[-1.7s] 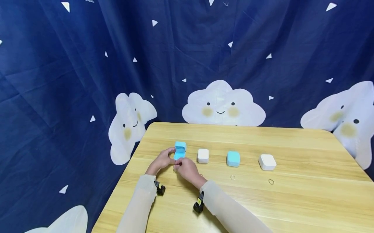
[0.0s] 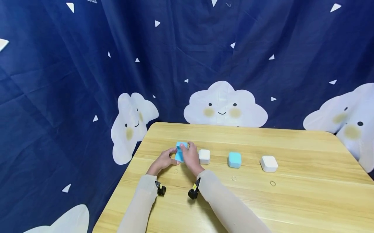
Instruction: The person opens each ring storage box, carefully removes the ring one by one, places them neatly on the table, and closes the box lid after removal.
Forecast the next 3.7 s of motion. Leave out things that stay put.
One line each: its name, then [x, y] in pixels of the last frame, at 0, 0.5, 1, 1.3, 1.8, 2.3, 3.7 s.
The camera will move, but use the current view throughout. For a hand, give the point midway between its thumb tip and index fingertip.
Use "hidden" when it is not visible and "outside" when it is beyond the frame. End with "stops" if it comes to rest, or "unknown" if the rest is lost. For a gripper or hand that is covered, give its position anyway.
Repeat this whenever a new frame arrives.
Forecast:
right hand: [184, 143] [184, 144] [183, 144] [183, 145] [183, 146] [182, 148] [180, 155]

